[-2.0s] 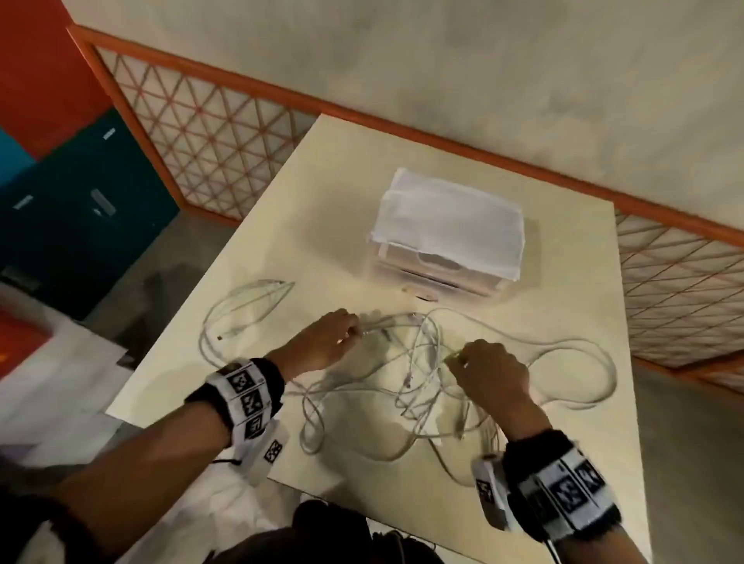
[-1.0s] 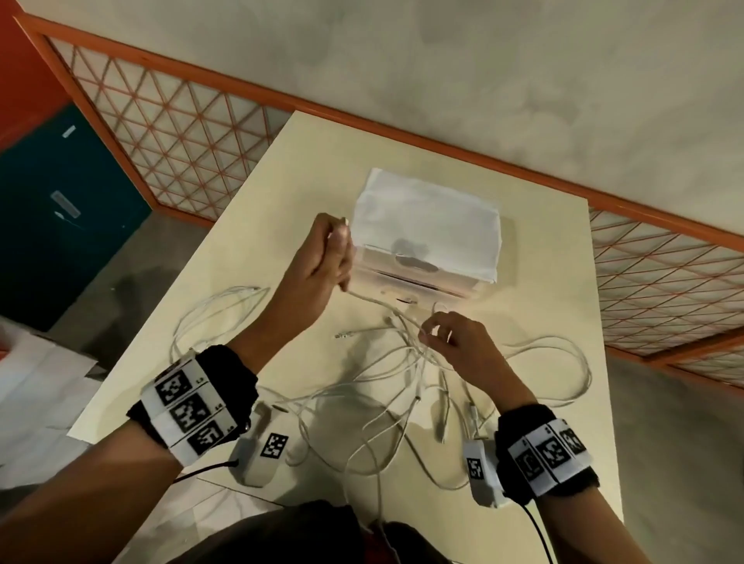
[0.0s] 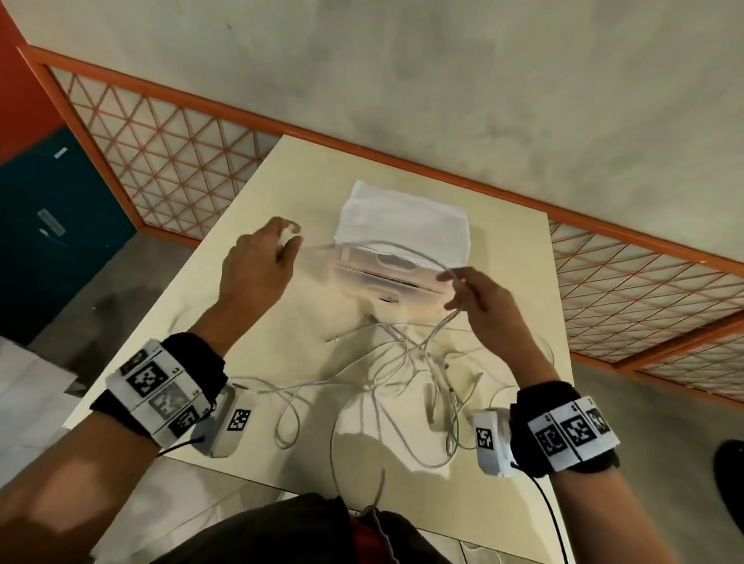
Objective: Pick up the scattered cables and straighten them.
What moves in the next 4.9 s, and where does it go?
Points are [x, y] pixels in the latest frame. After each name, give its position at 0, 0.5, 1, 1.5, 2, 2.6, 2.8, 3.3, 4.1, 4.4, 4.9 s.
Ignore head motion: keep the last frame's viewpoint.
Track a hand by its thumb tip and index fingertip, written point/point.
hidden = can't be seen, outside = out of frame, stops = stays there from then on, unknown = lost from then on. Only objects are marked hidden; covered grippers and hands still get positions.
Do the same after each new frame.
bunch of white cables: [407, 347] [408, 343] [409, 351] [407, 366] [385, 359] [396, 352] [397, 344] [434, 357] [404, 361] [389, 352] [361, 362]
left hand: [297, 235]/[297, 230] [372, 245]/[363, 260] [266, 228]/[271, 238] [388, 303]/[404, 302] [317, 291]/[309, 302] [290, 314]/[288, 289] [339, 320]/[357, 287] [410, 318]/[410, 331] [393, 286]/[385, 308] [356, 261]/[374, 278] [353, 205]/[375, 249]
right hand: [457, 281]/[440, 280] [413, 273]/[411, 281] [474, 283]/[466, 285] [415, 286]/[402, 278] [405, 415]/[426, 410] [509, 360]/[492, 357] [513, 304]/[497, 301] [516, 244]/[502, 241] [406, 298]/[404, 297] [469, 255]/[456, 265] [334, 330]/[336, 333]

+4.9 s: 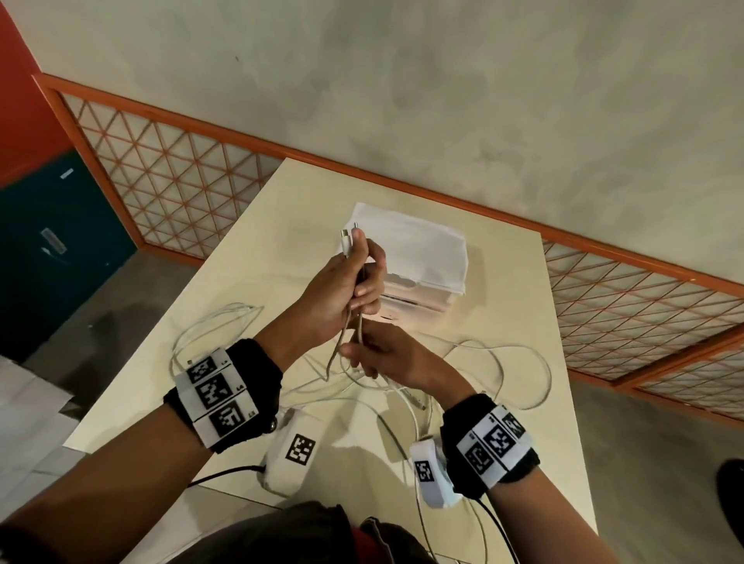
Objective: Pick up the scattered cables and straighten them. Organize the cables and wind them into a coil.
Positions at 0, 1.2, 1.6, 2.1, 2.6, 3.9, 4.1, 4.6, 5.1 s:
bunch of white cables: [366, 378] [396, 354] [376, 359] [384, 358] [388, 348] [415, 429] [402, 446] [374, 454] [323, 429]
left hand: [359, 227]/[380, 269] [263, 222]/[269, 245] [352, 277]/[362, 286] [342, 239]/[330, 280] [310, 254]/[305, 290] [335, 358]/[307, 360] [324, 410]/[311, 401] [321, 436]/[310, 435] [349, 313]/[344, 326]
right hand: [339, 347]/[341, 350] [441, 343]/[446, 349] [413, 296]/[411, 329] [413, 336]/[422, 347] [482, 330]/[465, 321] [505, 469]/[492, 464] [501, 456]/[485, 453] [393, 413]/[408, 413] [351, 359]/[356, 362]

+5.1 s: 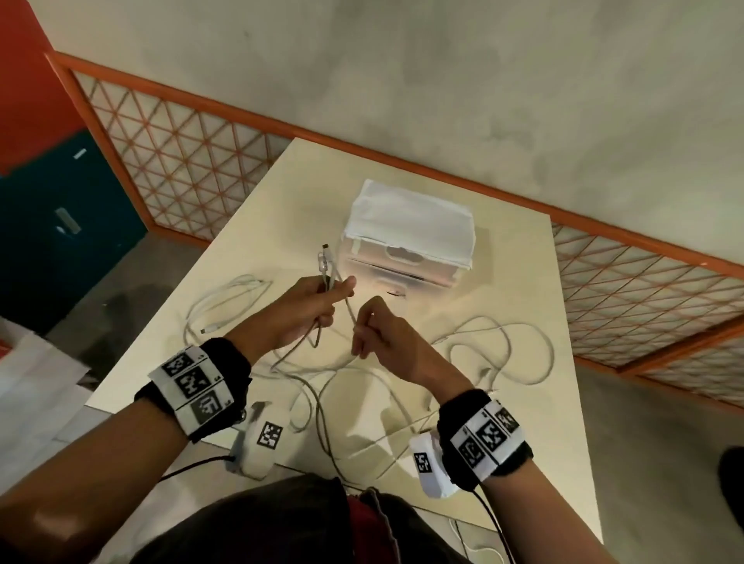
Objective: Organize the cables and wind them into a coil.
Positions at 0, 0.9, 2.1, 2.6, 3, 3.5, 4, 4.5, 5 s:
bunch of white cables: [331, 390] [356, 330] [389, 350] [382, 338] [375, 337] [393, 303] [369, 301] [365, 345] [359, 415]
left hand: [357, 280]/[352, 293] [301, 187]/[291, 223] [362, 264]/[352, 290] [301, 250]/[265, 262] [370, 256]/[373, 265] [300, 191]/[306, 223] [259, 237]/[273, 265] [298, 282]/[272, 295] [327, 380]/[311, 372]
right hand: [359, 324]/[364, 328] [381, 330]/[390, 329] [388, 307]/[404, 304] [445, 281]/[444, 309] [389, 289]/[395, 312] [419, 325]/[440, 347] [455, 323]/[479, 331] [463, 355]/[484, 383] [446, 399]/[454, 390]

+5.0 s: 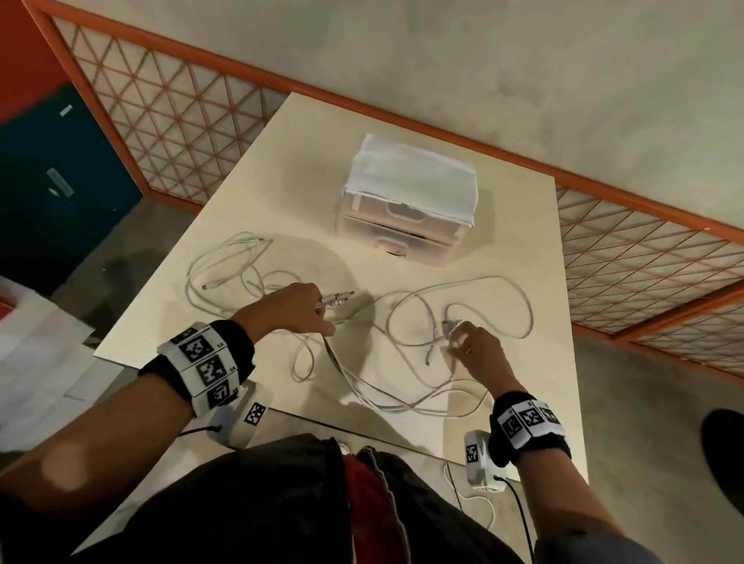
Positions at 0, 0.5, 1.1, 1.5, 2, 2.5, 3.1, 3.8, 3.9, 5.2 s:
bunch of white cables: [360, 366] [319, 351] [309, 335] [302, 322] [314, 316] [305, 335] [303, 342] [306, 320] [305, 320] [372, 267]
left hand: [329, 332]/[314, 322] [339, 323]/[325, 316] [331, 214]/[338, 231] [286, 177]/[275, 201] [320, 202]/[321, 226] [283, 235]/[264, 250] [315, 279]/[300, 291] [364, 231]/[360, 245] [360, 222]/[362, 248] [362, 276]/[347, 234]
right hand: [445, 353]/[453, 345] [438, 303]/[442, 295] [341, 274]/[359, 269] [439, 277]/[448, 303] [428, 242]/[436, 277] [430, 329]/[449, 349] [421, 345]/[423, 340] [360, 194]/[357, 194] [359, 191]/[358, 189] [381, 230]/[399, 234]

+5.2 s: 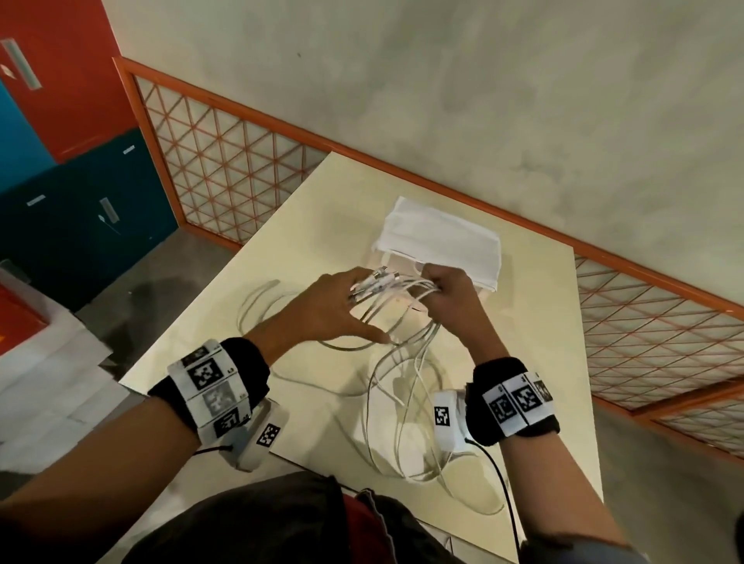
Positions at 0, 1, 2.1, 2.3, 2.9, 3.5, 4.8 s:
bunch of white cables: [401, 326] [386, 292] [405, 249] [388, 270] [366, 295] [340, 307] [354, 351]
left hand: [392, 335]/[379, 292] [339, 259]/[318, 250] [339, 186]/[341, 209] [340, 220]/[331, 239] [337, 260]/[323, 271] [335, 275]/[326, 271] [388, 301]/[397, 323]
right hand: [411, 291]/[430, 297] [452, 270]/[456, 315] [459, 322]/[490, 337] [466, 330]/[483, 327] [342, 330]/[334, 314] [363, 324]/[360, 315] [396, 290]/[393, 285]

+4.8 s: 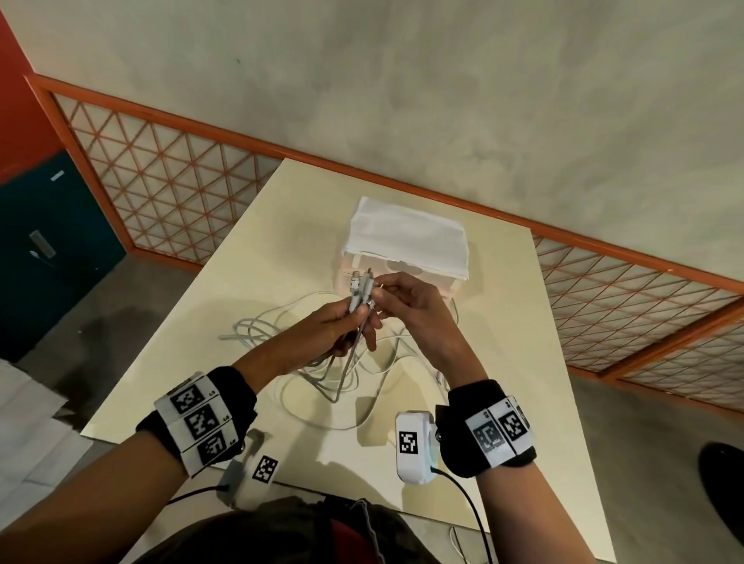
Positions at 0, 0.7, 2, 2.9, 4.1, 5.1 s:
bunch of white cables: [339, 361] [345, 344] [349, 367] [346, 360] [352, 301] [371, 259]
left hand: [368, 304]/[379, 325] [372, 292]/[371, 315] [384, 309]/[395, 330] [383, 307]/[377, 326] [281, 165]/[286, 202] [317, 222]/[302, 242]
right hand: [374, 292]/[371, 287] [387, 260]/[375, 258] [383, 285]/[376, 276] [390, 280]/[390, 274] [360, 342]/[374, 352] [393, 352]/[420, 370]

